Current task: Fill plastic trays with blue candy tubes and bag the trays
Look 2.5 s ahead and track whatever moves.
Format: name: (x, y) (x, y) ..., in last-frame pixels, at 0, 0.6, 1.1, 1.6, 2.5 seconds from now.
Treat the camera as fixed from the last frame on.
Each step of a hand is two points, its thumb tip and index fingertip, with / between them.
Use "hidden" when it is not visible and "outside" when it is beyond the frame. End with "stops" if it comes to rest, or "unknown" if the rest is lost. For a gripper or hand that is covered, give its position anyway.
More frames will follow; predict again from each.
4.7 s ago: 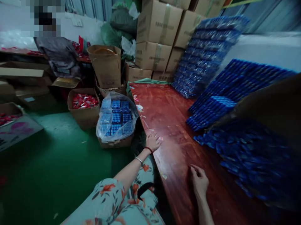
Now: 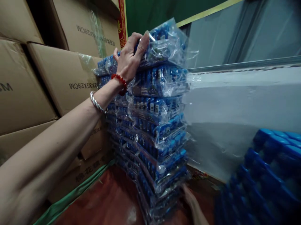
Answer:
tall stack of bagged blue candy trays: (158, 125) (138, 119) hidden hidden hidden
left hand: (143, 35)/(145, 45) outside/(104, 20) unknown

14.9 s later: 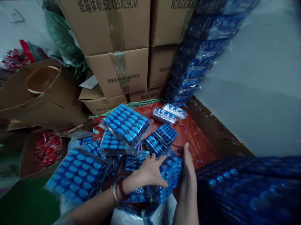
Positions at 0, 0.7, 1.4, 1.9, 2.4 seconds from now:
bagged tray of blue candy tubes: (167, 175) (135, 177) stops
bagged tray of blue candy tubes: (154, 146) (154, 146) (156, 149) (157, 151) (157, 152)
left hand: (167, 187)/(164, 154) (132, 154)/(143, 146) (144, 188)/(150, 186) (122, 109)/(127, 98) unknown
right hand: (186, 144)/(172, 146) (173, 140)/(169, 136) (155, 145)/(153, 132) (156, 142)/(157, 132) (177, 116)/(177, 120)

